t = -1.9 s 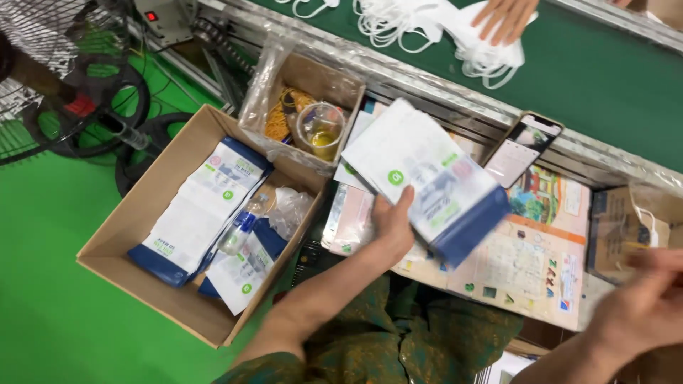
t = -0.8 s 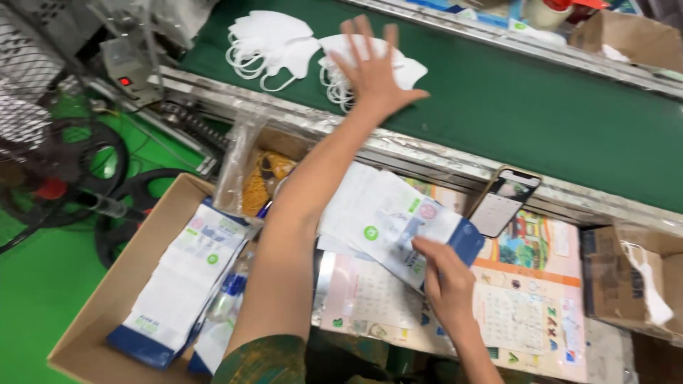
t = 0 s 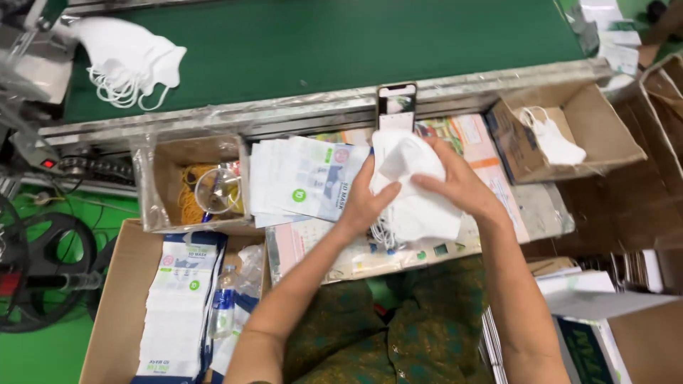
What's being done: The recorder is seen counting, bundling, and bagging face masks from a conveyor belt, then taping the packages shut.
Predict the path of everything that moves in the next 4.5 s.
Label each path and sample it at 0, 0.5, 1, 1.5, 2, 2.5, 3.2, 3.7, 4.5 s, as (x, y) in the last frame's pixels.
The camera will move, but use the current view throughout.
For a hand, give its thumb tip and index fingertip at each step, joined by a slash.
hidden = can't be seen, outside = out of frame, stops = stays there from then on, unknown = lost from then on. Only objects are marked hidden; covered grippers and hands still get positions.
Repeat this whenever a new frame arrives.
bunch of white face masks: (411, 187) (517, 213) (460, 238) (454, 261) (479, 215) (465, 224) (446, 235) (470, 247) hidden
white and blue mask pouch: hidden hidden hidden hidden (352, 192) (346, 185) (385, 212) (457, 260) (483, 267)
left hand: (392, 187)/(389, 159) (477, 272)/(467, 226) (451, 268)/(446, 213) (451, 262)/(462, 237) (387, 188)/(374, 180) (370, 175)/(367, 172) (440, 232)/(423, 188) (483, 274)/(472, 224) (490, 268)/(487, 260)
right hand: (426, 176)/(428, 138) (516, 226)/(540, 208) (470, 250)/(487, 213) (446, 252)/(452, 207) (457, 232)/(470, 207) (449, 249)/(462, 216) (439, 246)/(452, 223) (472, 270)/(470, 255) (498, 264)/(504, 262)

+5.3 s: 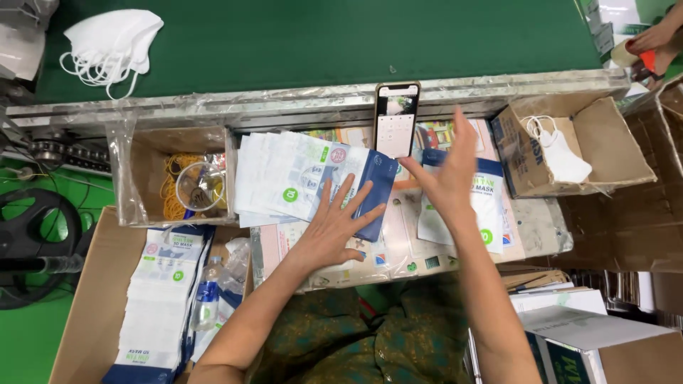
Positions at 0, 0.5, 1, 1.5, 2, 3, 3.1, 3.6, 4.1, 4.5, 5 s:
stack of white and blue mask pouches: (315, 181) (302, 183) (293, 176) stops
white and blue mask pouch: (467, 201) (467, 201) (467, 201) (467, 201) (467, 201) (450, 204) (446, 197) stops
bunch of white face masks: (110, 45) (110, 45) (110, 45) (185, 10) (348, 177) (346, 247) (349, 254) (355, 271) (380, 239) (409, 235) (407, 236)
left hand: (360, 263)/(384, 206) (359, 239)/(361, 195) (356, 216)/(351, 163) (218, 47)/(191, 5) (344, 176)/(349, 157) (342, 264)/(339, 241) (342, 265)/(338, 239) (363, 276)/(357, 236) (361, 217)/(365, 208) (330, 161)/(322, 156) (326, 159)/(325, 156)
right hand: (402, 158)/(459, 112) (379, 117)/(437, 74) (390, 139)/(450, 100) (402, 191)/(431, 158) (397, 178)/(411, 128) (426, 233)/(449, 209) (428, 227)/(447, 202) (365, 270)/(368, 236) (376, 256)/(380, 222) (394, 243)/(409, 219) (392, 249)/(408, 224)

